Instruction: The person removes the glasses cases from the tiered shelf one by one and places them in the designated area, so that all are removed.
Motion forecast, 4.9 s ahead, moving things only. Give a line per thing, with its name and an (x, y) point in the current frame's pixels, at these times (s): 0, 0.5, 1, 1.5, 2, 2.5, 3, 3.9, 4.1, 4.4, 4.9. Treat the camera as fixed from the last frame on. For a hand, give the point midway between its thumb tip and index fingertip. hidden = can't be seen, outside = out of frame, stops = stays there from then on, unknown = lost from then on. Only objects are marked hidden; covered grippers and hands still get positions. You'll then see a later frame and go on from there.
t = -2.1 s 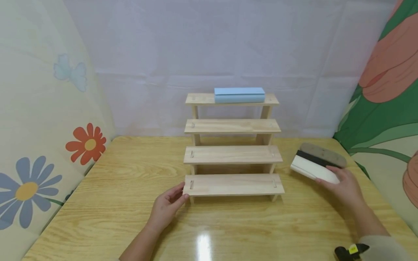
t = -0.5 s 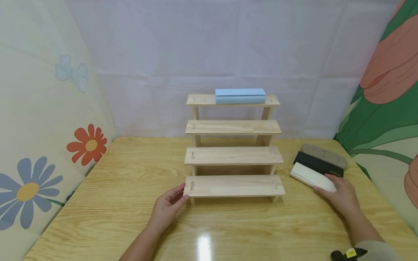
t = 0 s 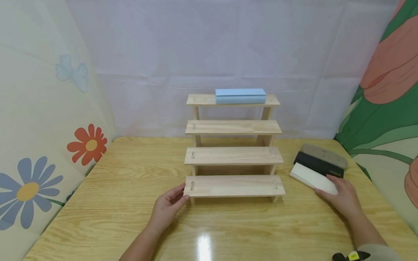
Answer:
white glasses case: (315, 180) (317, 180) (317, 180) (318, 179) (321, 177) (324, 176) (325, 176) (322, 174) stops
right hand: (306, 181) (312, 184) (313, 182) (315, 181) (320, 178) (324, 177) (325, 176) (317, 154) (312, 145) (305, 133) (292, 116)

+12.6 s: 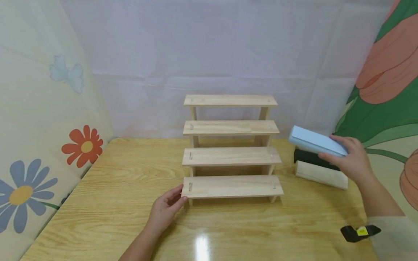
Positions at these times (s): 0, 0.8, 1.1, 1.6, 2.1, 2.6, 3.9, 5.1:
light blue glasses case: (318, 143) (322, 159) (324, 166) (324, 178) (324, 185) (322, 188) stops
right hand: (309, 143) (314, 161) (316, 167) (316, 179) (315, 185) (313, 188) (312, 189) (316, 188)

